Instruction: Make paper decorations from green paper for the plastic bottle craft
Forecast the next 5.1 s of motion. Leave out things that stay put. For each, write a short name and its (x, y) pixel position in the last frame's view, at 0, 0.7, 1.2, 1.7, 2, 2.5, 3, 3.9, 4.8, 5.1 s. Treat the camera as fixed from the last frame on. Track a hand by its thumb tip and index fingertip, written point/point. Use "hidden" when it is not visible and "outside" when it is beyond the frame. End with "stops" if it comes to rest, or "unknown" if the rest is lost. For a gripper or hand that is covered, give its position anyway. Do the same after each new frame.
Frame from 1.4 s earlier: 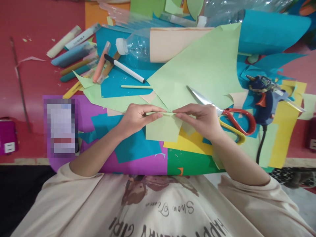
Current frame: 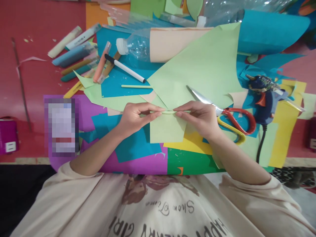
small light green paper roll: (168, 121) (167, 120) (166, 119) (166, 121) (166, 120) (165, 120) (163, 126) (165, 121) (165, 119) (167, 121)
left hand: (164, 114)/(164, 111) (164, 114)/(167, 110) (165, 113)/(165, 111) (165, 115)/(165, 111) (164, 112)/(165, 109) (162, 113)/(165, 112) (165, 116)/(165, 118) (165, 113)/(166, 112) (161, 112)/(167, 111) (162, 115)/(169, 116)
right hand: (174, 112)/(171, 113) (171, 115)/(168, 112) (172, 113)/(169, 111) (172, 114)/(170, 112) (172, 115)/(171, 115) (172, 117)/(170, 117) (169, 119)/(169, 116) (170, 114)/(170, 114) (171, 114)/(170, 111) (168, 113)/(168, 115)

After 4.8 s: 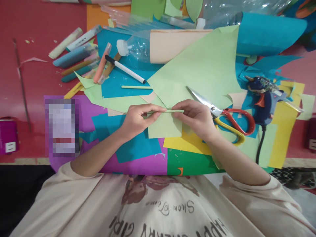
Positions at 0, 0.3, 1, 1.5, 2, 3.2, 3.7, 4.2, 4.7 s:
small light green paper roll: (165, 119) (167, 122) (166, 121) (166, 121) (166, 121) (167, 117) (168, 117) (176, 118) (172, 116)
left hand: (161, 113)/(167, 112) (162, 116)/(168, 116) (164, 114)/(167, 114) (163, 115)/(167, 115) (164, 114)/(167, 114) (162, 115)/(164, 116) (162, 116)/(165, 119) (166, 122)/(172, 120) (173, 141)/(171, 102)
right hand: (171, 114)/(170, 111) (168, 114)/(168, 115) (169, 117)/(169, 115) (167, 116)/(168, 115) (168, 117)/(168, 115) (169, 114)/(168, 112) (172, 109)/(174, 112) (171, 111)/(171, 110) (168, 109)/(170, 115)

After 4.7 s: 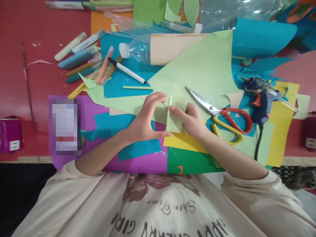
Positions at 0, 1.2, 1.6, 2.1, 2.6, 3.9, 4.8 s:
small light green paper roll: (172, 115) (173, 118) (172, 118) (170, 117) (169, 116) (168, 114) (162, 109)
left hand: (173, 139)/(171, 101) (172, 135)/(177, 100) (173, 140)/(176, 100) (169, 134)/(172, 97) (169, 133)/(173, 97) (170, 123)/(168, 101) (163, 108)/(157, 108)
right hand: (168, 107)/(170, 114) (164, 117)/(171, 120) (165, 116)/(169, 122) (166, 114)/(171, 124) (163, 119)/(171, 123) (163, 117)/(174, 125) (223, 105)/(220, 104)

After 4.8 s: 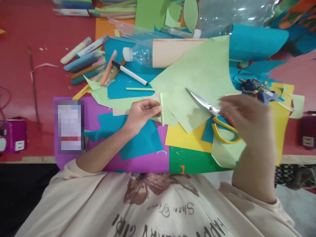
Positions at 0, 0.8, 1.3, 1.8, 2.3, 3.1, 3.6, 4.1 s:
blue hot glue gun: (262, 93) (229, 95) (209, 97) (207, 102) (206, 103) (202, 106) (201, 109) (200, 110)

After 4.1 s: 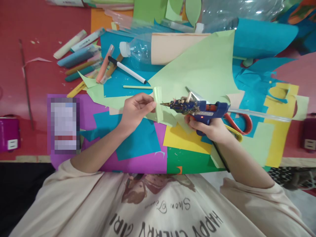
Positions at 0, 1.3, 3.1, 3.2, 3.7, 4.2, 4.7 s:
small light green paper roll: (158, 105) (150, 96) (149, 97) (150, 99) (158, 105) (165, 110) (165, 111)
blue hot glue gun: (200, 111) (195, 114) (265, 98) stops
left hand: (160, 103)/(153, 105) (152, 94)/(144, 98) (150, 94)/(145, 97) (152, 96)/(147, 99) (159, 105)/(155, 105) (163, 114)/(159, 113) (164, 113)/(159, 114)
right hand: (188, 123)/(187, 121) (185, 125)/(185, 124) (289, 84)/(285, 96) (239, 98)/(233, 102) (158, 117)/(168, 118) (171, 115)/(172, 115) (169, 114)/(171, 114)

